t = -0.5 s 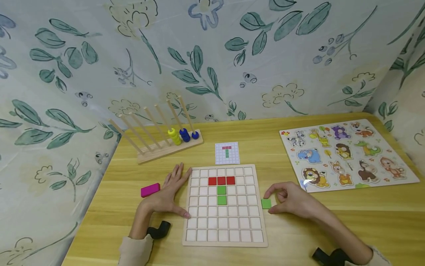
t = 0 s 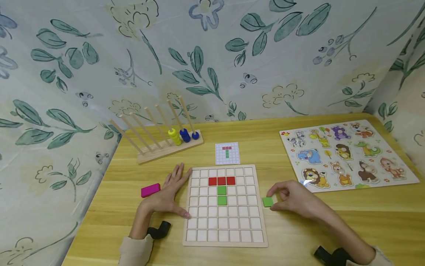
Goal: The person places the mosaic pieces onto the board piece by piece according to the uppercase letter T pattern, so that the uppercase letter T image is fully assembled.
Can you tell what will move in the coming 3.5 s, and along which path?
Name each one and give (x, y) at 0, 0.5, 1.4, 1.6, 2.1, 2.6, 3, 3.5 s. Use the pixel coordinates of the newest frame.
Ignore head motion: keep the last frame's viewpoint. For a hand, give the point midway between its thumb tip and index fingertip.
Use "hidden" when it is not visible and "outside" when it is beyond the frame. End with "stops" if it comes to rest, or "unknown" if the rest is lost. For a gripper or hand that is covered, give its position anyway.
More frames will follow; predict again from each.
green square mosaic tile: (268, 202) (249, 197) (222, 210) (221, 211) (222, 211) (221, 212) (221, 211) hidden
right hand: (273, 204) (253, 200) (225, 213) stops

